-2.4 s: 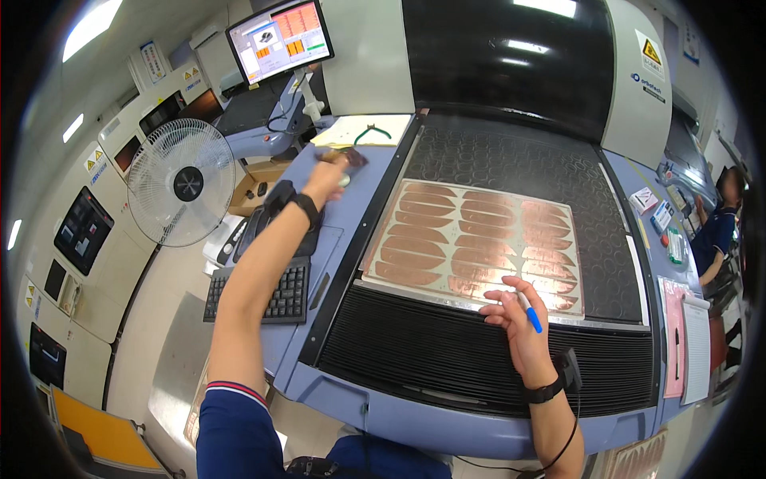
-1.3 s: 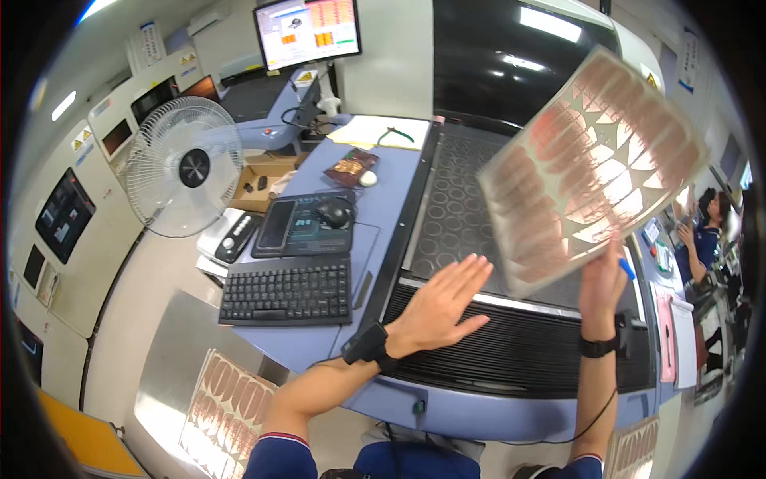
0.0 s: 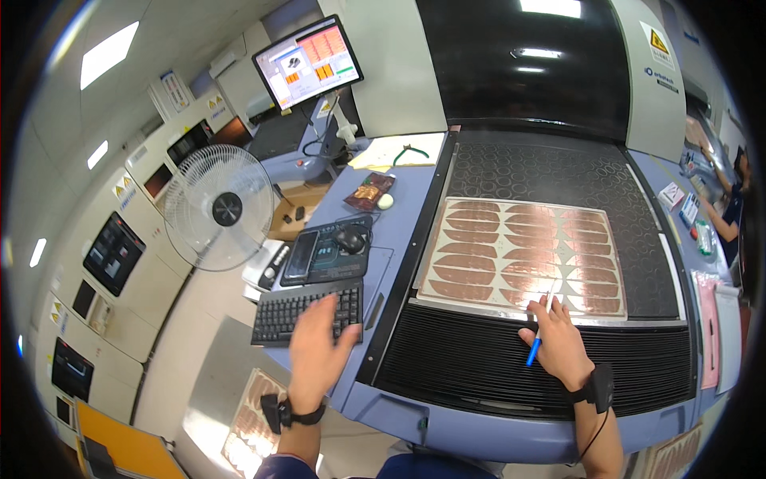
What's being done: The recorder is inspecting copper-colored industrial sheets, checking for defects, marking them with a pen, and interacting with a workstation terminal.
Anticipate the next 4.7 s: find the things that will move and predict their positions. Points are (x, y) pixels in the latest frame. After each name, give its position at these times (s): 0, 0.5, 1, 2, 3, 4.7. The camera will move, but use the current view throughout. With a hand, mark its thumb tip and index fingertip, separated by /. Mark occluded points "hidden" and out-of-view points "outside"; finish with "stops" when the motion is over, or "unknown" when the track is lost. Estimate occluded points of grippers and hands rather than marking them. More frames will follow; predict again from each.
white pen with blue cap: (539, 334) (531, 331) (541, 321) (539, 334) (518, 358) (555, 334)
copper-patterned sheet: (527, 257) (521, 256) (518, 179) stops
left hand: (354, 328)/(332, 298) (324, 330)/(317, 317) (485, 342)/(494, 329) (493, 359)/(504, 344) (486, 355)/(489, 347) (512, 336)/(502, 334)
right hand: (522, 333)/(535, 305) (515, 330)/(528, 301) (518, 326)/(528, 295) (514, 337)/(517, 316) (494, 361)/(493, 348) (528, 331)/(525, 315)

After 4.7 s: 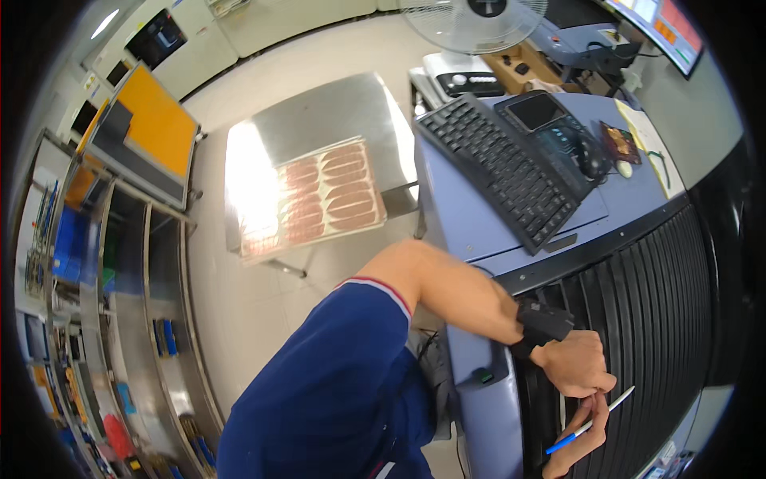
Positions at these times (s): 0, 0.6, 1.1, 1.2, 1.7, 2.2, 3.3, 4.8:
white pen with blue cap: (591, 423) (596, 415) (594, 419) (592, 419) (588, 416) (584, 413) (603, 416) outside
copper-patterned sheet: (702, 327) (702, 327) (702, 327) (702, 327) (702, 327) (702, 327) (652, 343) (522, 308)
left hand: (585, 389)/(584, 379) (586, 382)/(589, 374) (578, 386)/(581, 376) (579, 384)/(582, 374) (581, 375)/(582, 368) (576, 358)/(579, 353) (637, 284)/(646, 248) (416, 259)/(423, 199)
right hand: (588, 397)/(599, 386) (594, 391)/(603, 380) (594, 395)/(600, 386) (594, 396)/(600, 386) (589, 395)/(596, 387) (584, 394)/(595, 389) (608, 402)/(633, 395) (533, 454)/(536, 450)

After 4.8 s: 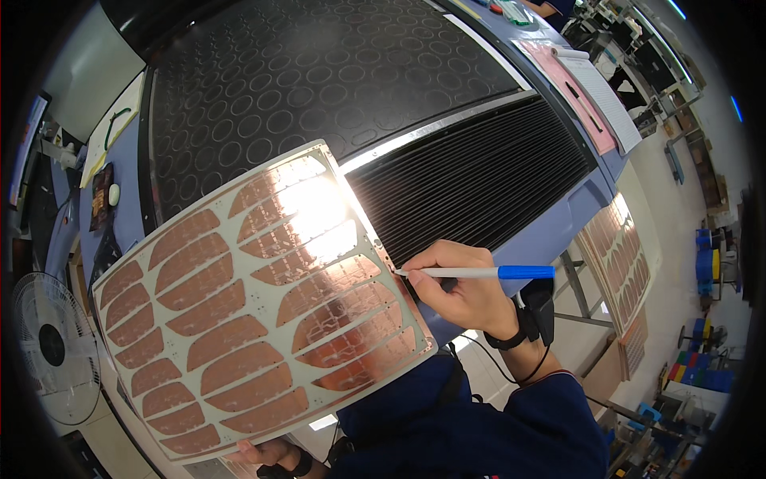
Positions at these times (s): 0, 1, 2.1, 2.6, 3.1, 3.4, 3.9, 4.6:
white pen with blue cap: (474, 273) (529, 226) (521, 212) (520, 213) (609, 244) (585, 287) (603, 322) (688, 303)
copper-patterned sheet: (257, 305) (174, 442) outside outside (238, 478) stops
left hand: (239, 443)/(201, 427) outside (276, 432)/(263, 434) (269, 430)/(262, 428) (240, 433)/(232, 429) (203, 438)/(189, 425) (225, 424)/(208, 392) (199, 413)/(189, 395)
right hand: (414, 277)/(409, 270) (488, 220)/(482, 216) (482, 202)/(471, 203) (482, 205)/(472, 205) (609, 243)/(619, 233) (584, 282)/(599, 281) (604, 297)/(602, 293) (710, 227)/(712, 216)

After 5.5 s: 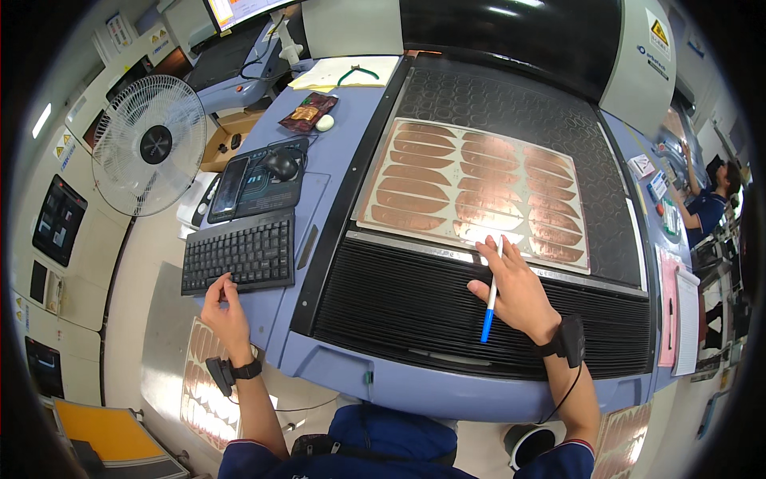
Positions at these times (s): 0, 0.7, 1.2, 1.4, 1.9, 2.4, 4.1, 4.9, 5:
white pen with blue cap: (493, 291) (495, 300) (489, 302) (485, 294) (487, 305) (474, 303) (457, 337) stops
copper-patterned sheet: (485, 192) (486, 196) (482, 199) (476, 191) (483, 194) (610, 444) stops
left hand: (226, 283)/(227, 275) (381, 259)/(371, 225) (377, 257)/(365, 227) (367, 253)/(354, 221) (228, 290)/(215, 278) (430, 269)/(436, 255) (421, 312)/(423, 307) stops
right hand: (469, 288)/(482, 246) (471, 292)/(486, 250) (468, 295)/(483, 252) (462, 290)/(476, 247) (465, 299)/(480, 256) (450, 276)/(453, 254) (433, 321)/(438, 307) stops

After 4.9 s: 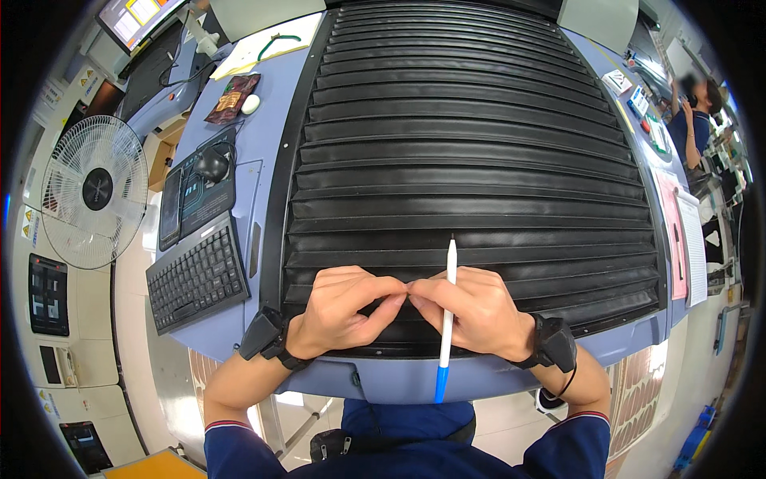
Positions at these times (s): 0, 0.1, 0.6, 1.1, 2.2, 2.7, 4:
white pen with blue cap: (448, 319) (448, 319) (456, 329) (458, 335) (466, 337) (460, 332) (507, 252)
left hand: (399, 294)/(401, 286) (399, 295)/(401, 289) (391, 329)/(399, 304) (393, 334)/(393, 316) (402, 338)/(406, 332) (403, 328)/(405, 321) (325, 211)/(316, 206)
right hand: (414, 302)/(415, 287) (415, 303)/(415, 289) (410, 320)/(415, 297) (411, 325)/(416, 308) (420, 324)/(420, 309) (419, 316)/(417, 297) (486, 213)/(488, 199)

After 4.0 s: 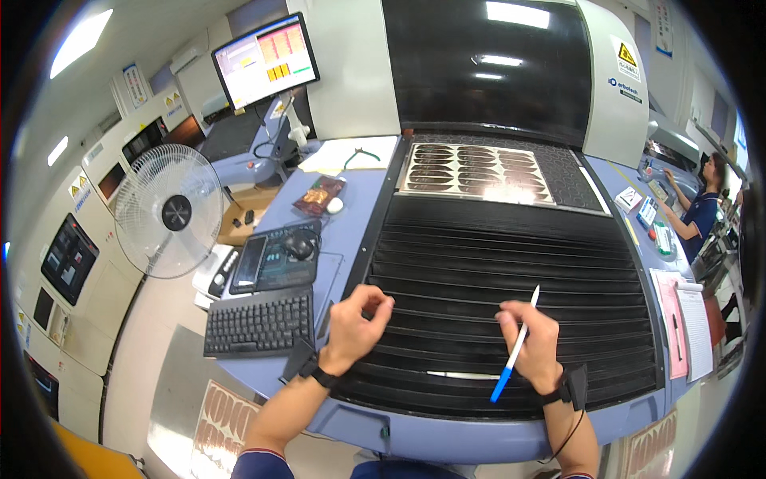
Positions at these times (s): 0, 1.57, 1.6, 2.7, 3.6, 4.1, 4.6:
white pen with blue cap: (517, 344) (521, 330) (519, 330) (495, 347) (485, 367) (469, 387) (473, 388)
copper-patterned sheet: (476, 172) (485, 260) (488, 258) (483, 262) (478, 218) (478, 218) hidden
left hand: (392, 302)/(386, 297) (416, 324)/(402, 289) (417, 325)/(403, 290) (246, 348)/(227, 332) (437, 335)/(442, 324) (437, 364)/(440, 354) (442, 366)/(443, 356)
right hand: (505, 315)/(507, 306) (508, 317)/(514, 294) (508, 317)/(515, 292) (476, 345)/(494, 310) (465, 352)/(463, 334) (451, 373)/(447, 358) (455, 373)/(451, 359)

